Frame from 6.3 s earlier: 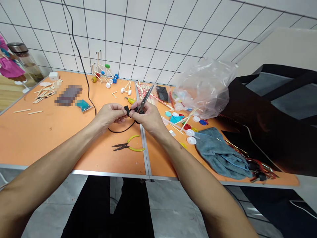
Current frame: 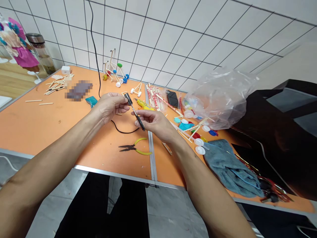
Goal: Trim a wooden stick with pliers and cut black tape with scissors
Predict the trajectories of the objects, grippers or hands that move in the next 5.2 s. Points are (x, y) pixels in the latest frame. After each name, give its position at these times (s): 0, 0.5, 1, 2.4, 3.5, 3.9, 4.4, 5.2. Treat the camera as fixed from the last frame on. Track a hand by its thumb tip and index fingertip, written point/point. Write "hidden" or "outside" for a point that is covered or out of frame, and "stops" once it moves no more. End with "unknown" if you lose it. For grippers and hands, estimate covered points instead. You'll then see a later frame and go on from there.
black-handled scissors: (136, 114) (136, 115) (136, 115) (136, 115) (137, 115) (137, 115) (169, 106) (166, 114)
left hand: (129, 102)/(127, 100) (127, 101)/(126, 101) (128, 101)/(126, 101) (130, 101)/(126, 101) (127, 101)/(126, 101) (127, 102)/(125, 101) (122, 98)/(120, 98) (122, 98)/(120, 98)

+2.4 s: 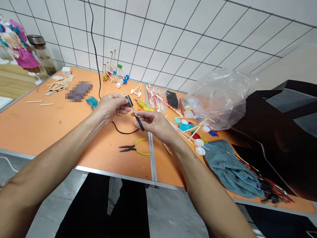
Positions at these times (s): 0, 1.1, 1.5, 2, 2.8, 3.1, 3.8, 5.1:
black-handled scissors: (136, 116) (137, 116) (137, 116) (169, 106) (166, 115) (168, 115) (172, 116) (172, 116)
black tape strip: (128, 101) (128, 101) (127, 104) (123, 100) (123, 100) (129, 103) (136, 123) (137, 116)
left hand: (130, 102)/(126, 102) (127, 102)/(126, 102) (127, 103)/(125, 102) (122, 99)/(120, 99) (122, 99)/(120, 98) (129, 102)/(126, 104) (136, 123)/(132, 123) (131, 118)/(132, 119)

